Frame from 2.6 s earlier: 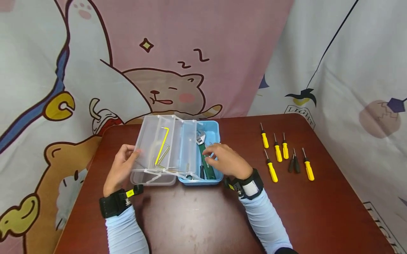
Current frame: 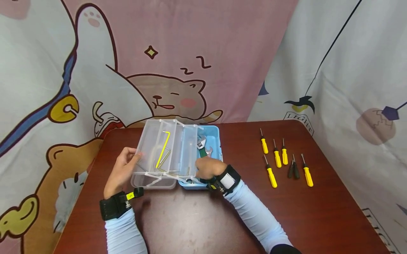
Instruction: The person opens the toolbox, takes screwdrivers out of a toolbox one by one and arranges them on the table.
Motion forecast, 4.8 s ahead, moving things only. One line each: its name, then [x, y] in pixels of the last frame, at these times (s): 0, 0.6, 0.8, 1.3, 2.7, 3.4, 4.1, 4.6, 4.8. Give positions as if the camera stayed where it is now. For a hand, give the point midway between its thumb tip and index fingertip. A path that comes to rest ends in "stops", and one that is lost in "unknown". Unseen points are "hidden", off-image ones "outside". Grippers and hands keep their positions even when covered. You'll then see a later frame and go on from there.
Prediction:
black-handled screwdriver: hidden [198, 172] [198, 173] hidden [317, 137] [324, 164] [320, 169] stops
right hand: [197, 177] [197, 180] [195, 180] [200, 179] [314, 141] [325, 163] [324, 167] [311, 147] [296, 143]

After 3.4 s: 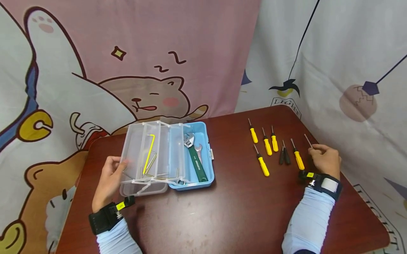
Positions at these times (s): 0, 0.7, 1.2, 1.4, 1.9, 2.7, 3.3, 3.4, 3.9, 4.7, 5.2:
black-handled screwdriver: [313, 148] [310, 153] [310, 155] stops
right hand: [315, 147] [314, 151] [298, 133] [283, 131] [219, 135] [175, 156] [176, 158] [175, 160] [178, 162] [180, 150] [192, 123]

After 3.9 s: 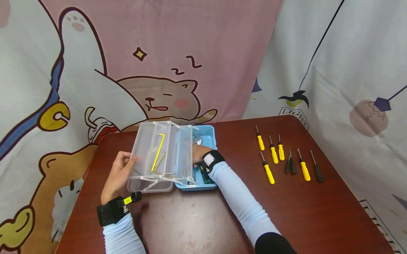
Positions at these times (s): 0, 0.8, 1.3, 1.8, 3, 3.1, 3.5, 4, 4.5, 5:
black-handled screwdriver: hidden hidden [206, 130] [246, 130] [277, 166] [277, 167] [272, 176] stops
left hand: [131, 158] [130, 158] [130, 157] [131, 157] [132, 157] [132, 157] [131, 157] [124, 159] [131, 161] [123, 156]
right hand: [186, 162] [187, 151] [203, 125] [247, 134] [275, 168] [276, 168] [271, 163] [232, 152] [215, 157] [215, 158]

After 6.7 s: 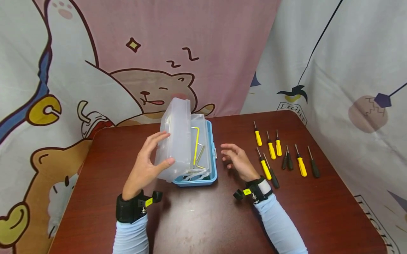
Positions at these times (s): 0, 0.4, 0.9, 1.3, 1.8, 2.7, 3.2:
blue toolbox with clear lid: [186, 145] [189, 145] [194, 149] stops
left hand: [169, 149] [180, 151] [165, 144] [171, 148] [172, 148] [174, 151] [189, 155]
right hand: [222, 149] [223, 150] [220, 150] [212, 141] [215, 143] [213, 145] [216, 131]

